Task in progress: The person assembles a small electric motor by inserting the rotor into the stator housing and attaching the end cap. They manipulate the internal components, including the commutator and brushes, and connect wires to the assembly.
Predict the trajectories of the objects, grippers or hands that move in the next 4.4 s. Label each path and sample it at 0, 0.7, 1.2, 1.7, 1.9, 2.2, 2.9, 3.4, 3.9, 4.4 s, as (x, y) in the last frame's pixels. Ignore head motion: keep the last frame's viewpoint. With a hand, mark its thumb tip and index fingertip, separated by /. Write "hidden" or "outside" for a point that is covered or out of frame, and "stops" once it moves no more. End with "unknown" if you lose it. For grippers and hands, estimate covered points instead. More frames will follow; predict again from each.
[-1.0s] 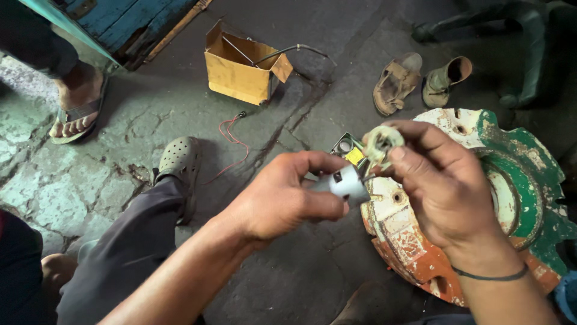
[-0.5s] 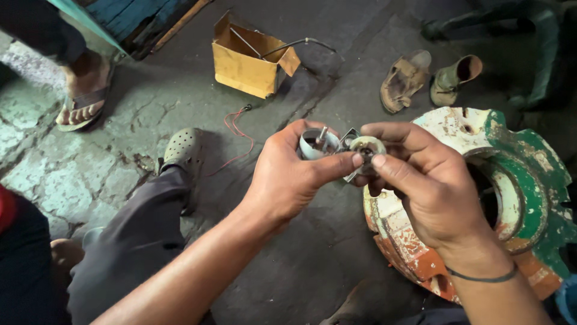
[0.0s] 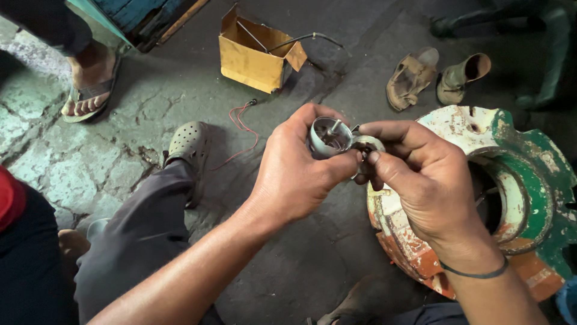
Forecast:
silver cylindrical motor housing with rotor: (330, 138) (331, 140) (332, 141) (337, 142) (341, 143) (342, 144) (361, 157) (353, 150) (347, 142) (347, 141)
off-white plastic motor end cap: (367, 150) (366, 150) (366, 140) (369, 137) (368, 136) (370, 132) (381, 122) (376, 124) stops
left hand: (356, 158)/(340, 132) (357, 161)/(340, 130) (359, 149)/(338, 122) (357, 151)/(339, 116) (358, 153)/(341, 116) (358, 154)/(342, 113) (366, 178)/(352, 133) (383, 161)/(344, 123) (382, 150)/(339, 122) (380, 149)/(335, 119)
right hand: (378, 158)/(366, 134) (376, 157)/(364, 133) (374, 145)/(387, 125) (377, 144)/(387, 140) (379, 144)/(382, 142) (374, 140)/(396, 138) (390, 130)/(409, 120) (385, 131)/(406, 129) (381, 130)/(405, 130) (385, 135)/(402, 126)

